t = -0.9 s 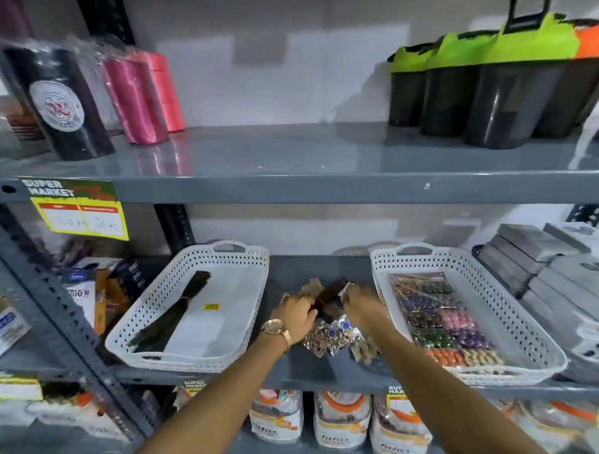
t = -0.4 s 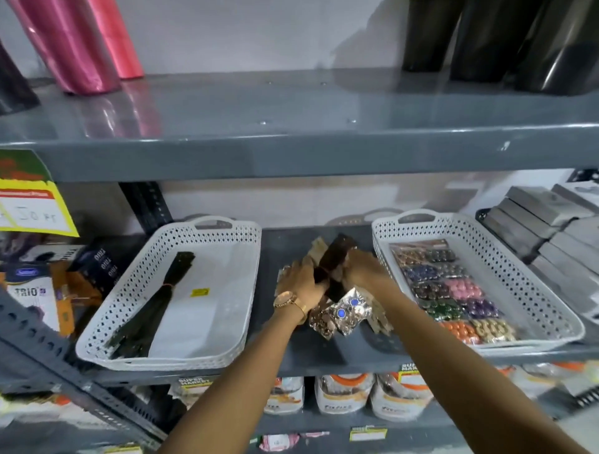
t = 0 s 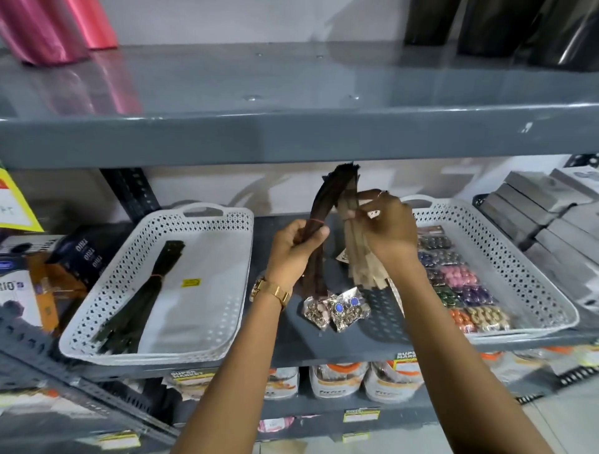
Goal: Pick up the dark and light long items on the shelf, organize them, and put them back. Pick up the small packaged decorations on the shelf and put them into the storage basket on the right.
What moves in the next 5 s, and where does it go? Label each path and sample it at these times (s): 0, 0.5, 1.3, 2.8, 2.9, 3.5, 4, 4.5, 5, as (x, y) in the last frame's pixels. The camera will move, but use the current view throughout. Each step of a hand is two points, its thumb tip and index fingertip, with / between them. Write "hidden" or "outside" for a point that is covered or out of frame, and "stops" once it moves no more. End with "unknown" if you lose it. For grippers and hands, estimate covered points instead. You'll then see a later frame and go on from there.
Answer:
dark brown zipper bundle: (318, 225) (257, 243) (284, 286) stops
beige zipper bundle: (358, 239) (276, 260) (302, 298) (315, 283) stops
packet of gold buttons: hidden (357, 256) (357, 256) (422, 204) (464, 237) (492, 315) stops
packet of dark metallic buttons: hidden hidden (345, 267) (368, 231) (420, 253) (454, 320) stops
packet of blue-stone buttons: (348, 307) (348, 307) (348, 307) (348, 307) (348, 307) (348, 307) (380, 295) (464, 217) (486, 283)
packet of pinkish buttons: (316, 311) (316, 311) (316, 311) (316, 311) (316, 311) (335, 298) (350, 289) (400, 230) (455, 290)
left hand: (327, 231)/(325, 231) (267, 239)/(261, 244) (295, 278)/(291, 280) (378, 238)/(372, 227) (421, 257)/(414, 242) (415, 258)/(401, 249) (348, 279)/(343, 281) (397, 224)/(393, 217) (443, 281)/(438, 274)
right hand: (348, 209)/(347, 211) (285, 255)/(283, 256) (310, 275)/(311, 267) (426, 220)/(427, 204) (465, 244)/(461, 224) (451, 270)/(446, 256) (371, 287)/(363, 277) (449, 229)/(449, 219) (480, 284)/(480, 272)

